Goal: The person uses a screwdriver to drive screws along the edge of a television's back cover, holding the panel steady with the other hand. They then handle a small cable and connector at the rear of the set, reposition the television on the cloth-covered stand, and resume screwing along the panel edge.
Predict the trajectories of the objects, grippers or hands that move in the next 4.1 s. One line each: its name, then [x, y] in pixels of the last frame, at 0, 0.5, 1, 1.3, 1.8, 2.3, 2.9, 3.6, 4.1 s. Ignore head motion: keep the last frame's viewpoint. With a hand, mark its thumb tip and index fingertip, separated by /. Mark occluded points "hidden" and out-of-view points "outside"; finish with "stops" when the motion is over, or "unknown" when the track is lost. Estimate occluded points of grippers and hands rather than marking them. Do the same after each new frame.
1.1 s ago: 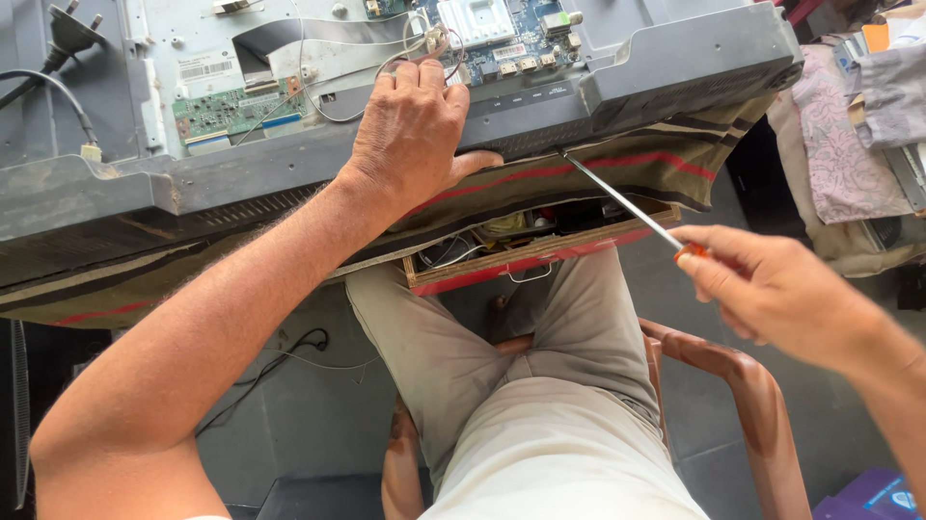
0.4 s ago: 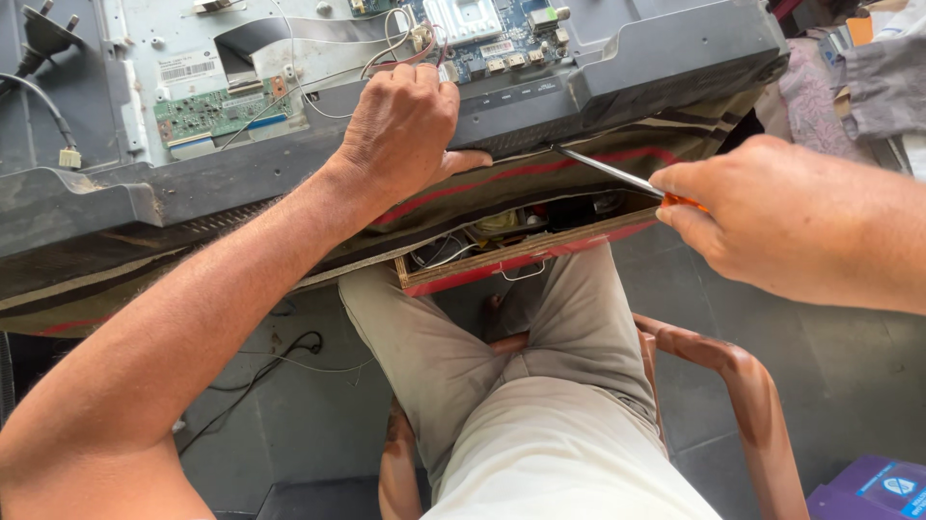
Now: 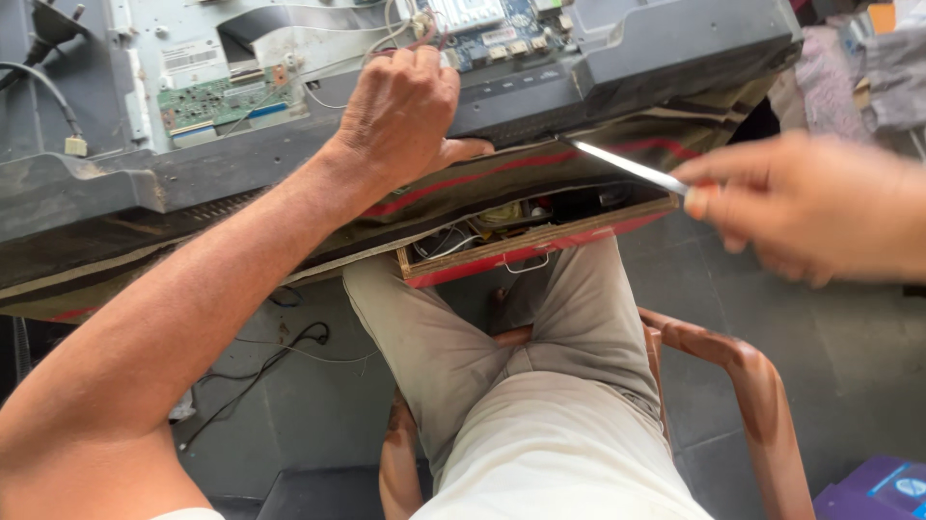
long screwdriver with orange-red handle: [671, 185] [658, 169] [656, 218] [699, 227] [701, 216] [703, 209] [698, 213] [681, 215] [743, 230]
left hand: [484, 155]/[427, 91] [480, 161]/[426, 98] [478, 159]/[423, 99] [486, 151]/[416, 111] [606, 119]/[569, 44] [610, 114]/[578, 41] [632, 100]/[615, 30] [622, 103]/[605, 29] [624, 106]/[621, 16]
right hand: [680, 200]/[663, 192] [669, 192]/[659, 170] [665, 250]/[659, 221] [722, 271]/[708, 246] [711, 256]/[707, 228] [714, 248]/[706, 222] [703, 257]/[690, 221] [700, 286]/[693, 230] [735, 261]/[734, 236]

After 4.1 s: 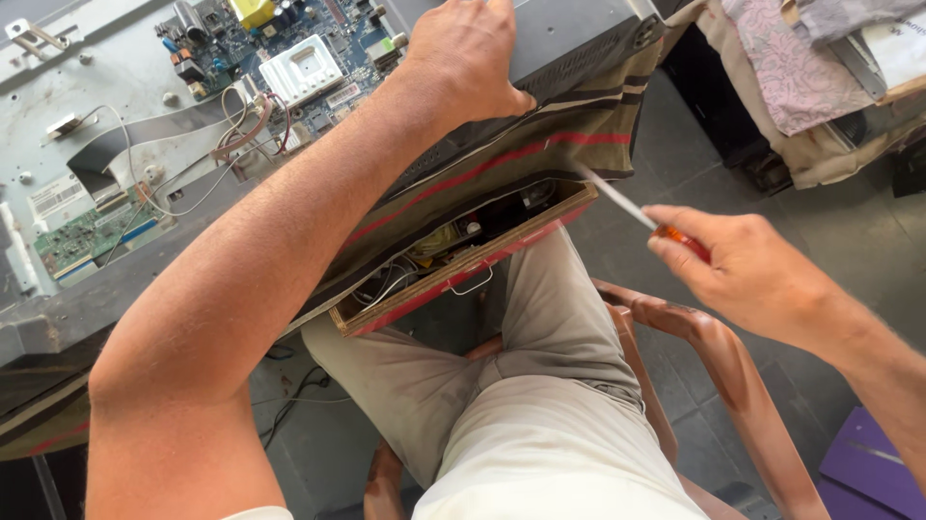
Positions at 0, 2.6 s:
long screwdriver with orange-red handle: [644, 218] [509, 177]
right hand: [650, 247]/[650, 217] [640, 329]/[611, 292]

